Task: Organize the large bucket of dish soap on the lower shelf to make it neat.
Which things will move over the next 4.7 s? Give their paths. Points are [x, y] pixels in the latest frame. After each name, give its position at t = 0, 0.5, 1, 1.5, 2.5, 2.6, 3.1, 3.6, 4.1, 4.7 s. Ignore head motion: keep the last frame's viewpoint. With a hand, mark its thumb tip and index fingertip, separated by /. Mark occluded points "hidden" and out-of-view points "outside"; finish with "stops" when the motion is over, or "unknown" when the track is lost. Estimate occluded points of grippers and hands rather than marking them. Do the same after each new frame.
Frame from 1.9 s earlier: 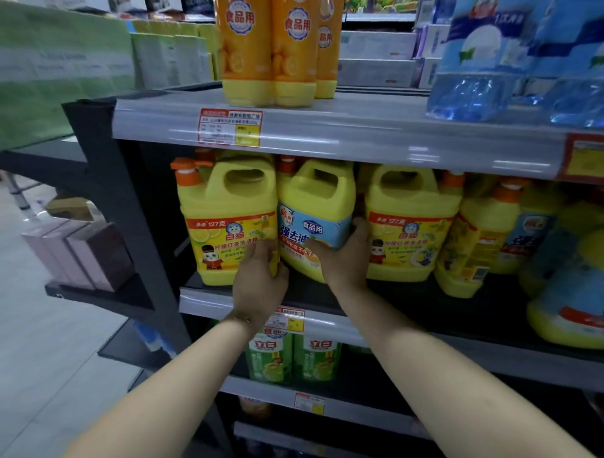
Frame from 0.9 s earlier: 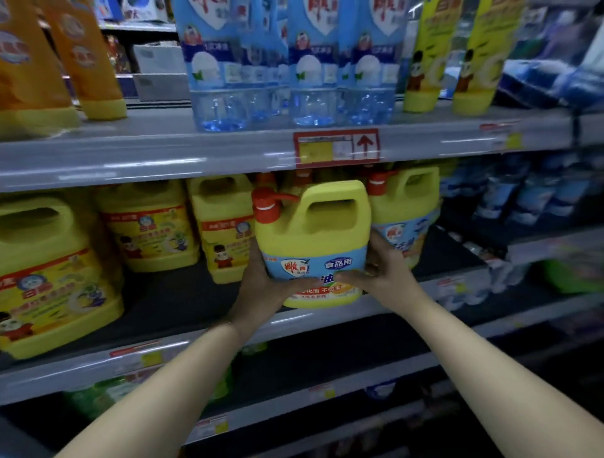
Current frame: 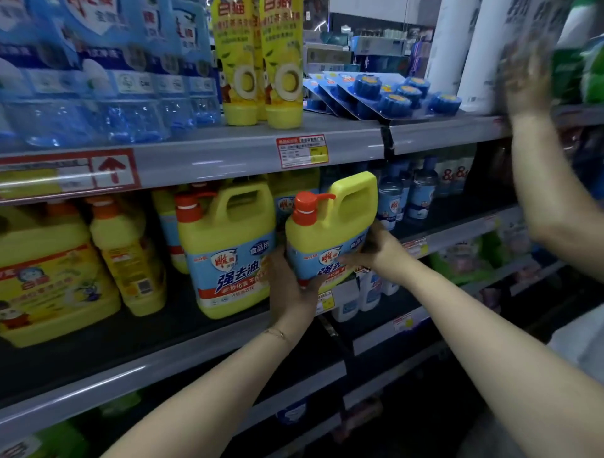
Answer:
yellow jug with blue label: [330, 234] [324, 218] [309, 217] [304, 228] stops
yellow jug with yellow label: [47, 274] [47, 274] [47, 274] [47, 274] [47, 274] [47, 274] [47, 274] [47, 274] [37, 268] outside
left hand: [326, 273]/[292, 241] [314, 258]/[279, 226] [267, 291]/[271, 272] [200, 310]/[203, 291] outside outside outside outside outside outside
right hand: [336, 259]/[347, 225] [314, 255]/[354, 213] [296, 259]/[322, 226] [249, 274]/[255, 267] outside outside outside outside [29, 322]/[85, 269] outside/[49, 297]

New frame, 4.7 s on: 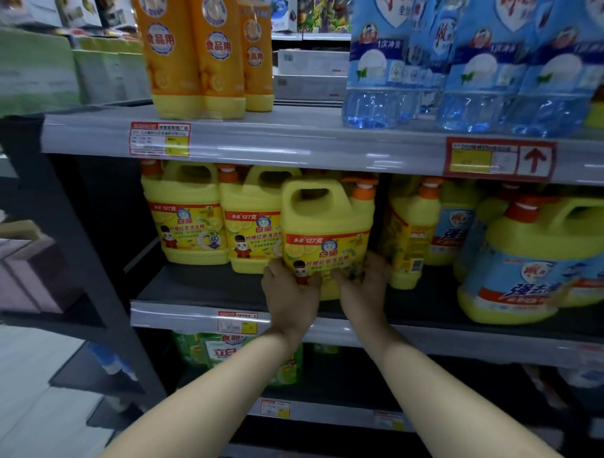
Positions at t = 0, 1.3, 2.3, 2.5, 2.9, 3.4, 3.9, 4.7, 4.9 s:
yellow jug with blue label: [528, 263] [528, 263] [528, 263] [528, 263] [528, 263] [528, 263] [528, 263] [515, 257] [510, 257]
yellow jug with yellow label: [327, 236] [168, 230] stops
yellow jug with yellow label: [412, 232] [412, 232] [376, 248] [343, 243] [263, 239] [255, 231] [250, 232] stops
left hand: [314, 273]/[290, 262] [317, 267]/[317, 244] [362, 285]/[351, 236] [332, 286]/[320, 238] [271, 278]/[236, 241] [283, 281]/[282, 260] [494, 313]/[485, 273] [539, 293]/[505, 245] [520, 292]/[504, 252]
right hand: [330, 270]/[353, 249] [354, 259]/[362, 241] [384, 272]/[398, 243] [354, 270]/[363, 238] [283, 261]/[292, 233] [293, 263]/[306, 225] [500, 284]/[508, 268] [521, 292]/[538, 251] [517, 293]/[528, 250]

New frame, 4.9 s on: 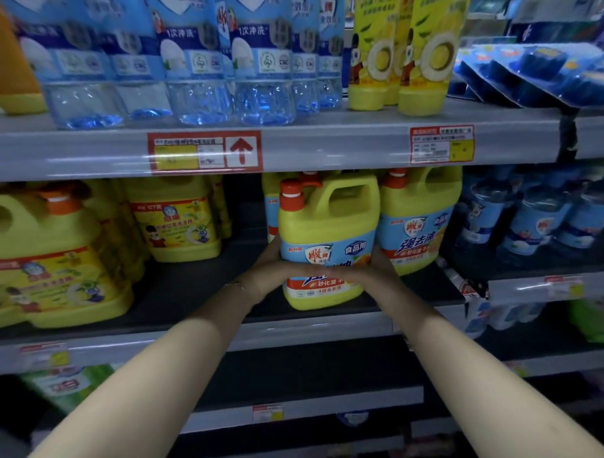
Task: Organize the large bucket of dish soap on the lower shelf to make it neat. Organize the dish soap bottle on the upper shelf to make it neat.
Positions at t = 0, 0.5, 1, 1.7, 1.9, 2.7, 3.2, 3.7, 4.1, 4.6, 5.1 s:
yellow jug with blue label: [327, 241] [313, 243] stops
yellow bottle with orange cap: [375, 52] [375, 52] [375, 52] [375, 52] [375, 52] outside outside outside stops
yellow bottle with orange cap: [432, 55] [432, 55] [432, 55] [432, 55] [432, 55] outside outside outside stops
clear blue soap bottle: [192, 59] [192, 59] [192, 59] [192, 59] [192, 59] [192, 59] [192, 59] [192, 59] [192, 59] outside outside
clear blue soap bottle: [261, 59] [261, 59] [261, 59] [261, 59] [261, 59] [261, 59] [261, 59] [261, 59] outside outside outside
left hand: [323, 275]/[319, 237] [310, 278]/[303, 247] [310, 278]/[292, 238] [295, 284]/[272, 261] [270, 265]/[266, 242] [404, 59]/outside [376, 78]/[362, 64] [335, 71]/[331, 57] [165, 45]/[121, 18] [217, 75]/[202, 61] [150, 31]/[138, 23]
right hand: [323, 276]/[340, 232] [314, 285]/[324, 246] [323, 288]/[332, 244] [328, 292]/[344, 274] [316, 238]/[333, 230] outside [403, 66]/[445, 25] [325, 22]/[342, 2] [218, 30]/outside [225, 32]/outside [180, 35]/outside

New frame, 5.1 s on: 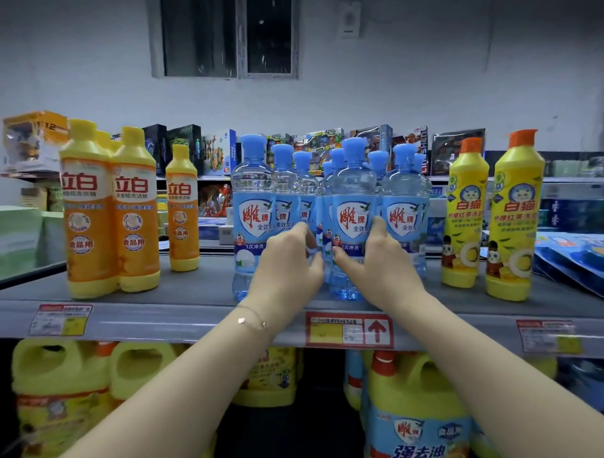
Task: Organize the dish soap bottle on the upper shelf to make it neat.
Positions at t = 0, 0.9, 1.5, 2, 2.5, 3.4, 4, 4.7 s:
clear blue soap bottle: [253, 215] [264, 220] [301, 221] stops
clear blue soap bottle: [377, 175] [377, 175] [377, 175] [377, 175] [418, 215] [437, 220] [413, 220] [395, 213]
left hand: [320, 247]/[313, 242] [282, 271]/[281, 254] [325, 270]/[299, 249] [338, 251]/[318, 261] [415, 272]/[408, 262] [424, 279]/[407, 258] [420, 285]/[387, 211] [404, 280]/[365, 203]
right hand: [332, 245]/[366, 220] [299, 261]/[302, 224] [335, 244]/[329, 239] [378, 247]/[404, 239] [421, 241]/[419, 246] [413, 249]/[417, 245] [391, 253]/[399, 242] [374, 254]/[388, 236]

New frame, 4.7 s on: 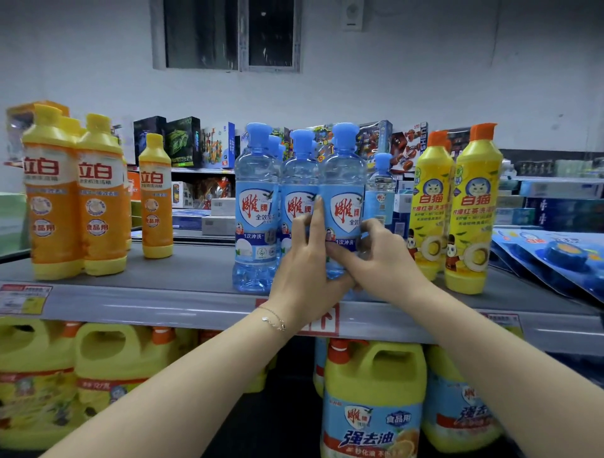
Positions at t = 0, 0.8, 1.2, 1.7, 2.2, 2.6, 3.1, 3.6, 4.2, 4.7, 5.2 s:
clear blue soap bottle: [380, 194] [379, 201] [375, 202] [376, 206] [378, 207] [376, 208] [377, 209] [379, 211] [382, 210] [385, 209] [397, 214]
left hand: [355, 270]/[317, 193] [353, 262]/[359, 222] [353, 262]/[360, 223] [353, 262]/[359, 222] [353, 262]/[359, 222] [354, 262]/[357, 221] [353, 260]/[356, 221] [353, 258]/[354, 217] [357, 263]/[354, 217] [346, 271]/[345, 226] [185, 268]/[180, 266]
right hand: [324, 244]/[343, 227] [368, 217]/[401, 216] [360, 228]/[385, 222] [355, 231]/[386, 219] [367, 243]/[387, 228] [365, 248]/[385, 232] [364, 258]/[373, 242] [362, 267]/[378, 243] [367, 266]/[381, 242] [375, 241]/[402, 229] [192, 263]/[208, 256]

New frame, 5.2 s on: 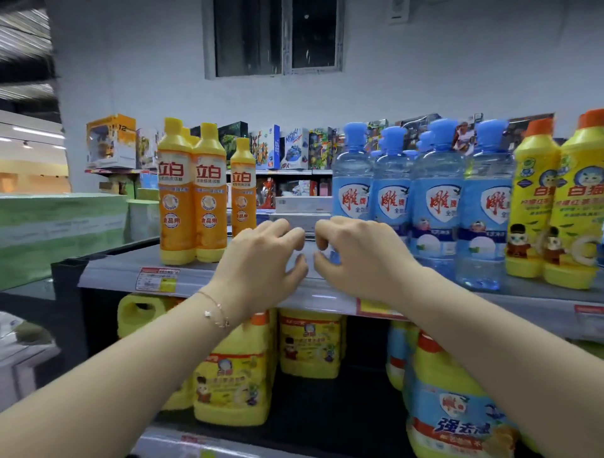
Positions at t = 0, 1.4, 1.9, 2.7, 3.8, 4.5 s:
orange bottle with yellow cap: [243, 187] [255, 187] [246, 194] [233, 194] hidden hidden
left hand: [305, 254]/[294, 253] [193, 235]/[167, 193] [197, 234]/[167, 194] [197, 236]/[171, 193] [197, 235]/[167, 194] [197, 238]/[181, 199]
right hand: [311, 250]/[323, 244] [239, 206]/[247, 204] [227, 204]/[242, 206] [217, 200]/[229, 205] [234, 220]/[236, 219] [194, 240]/[236, 216]

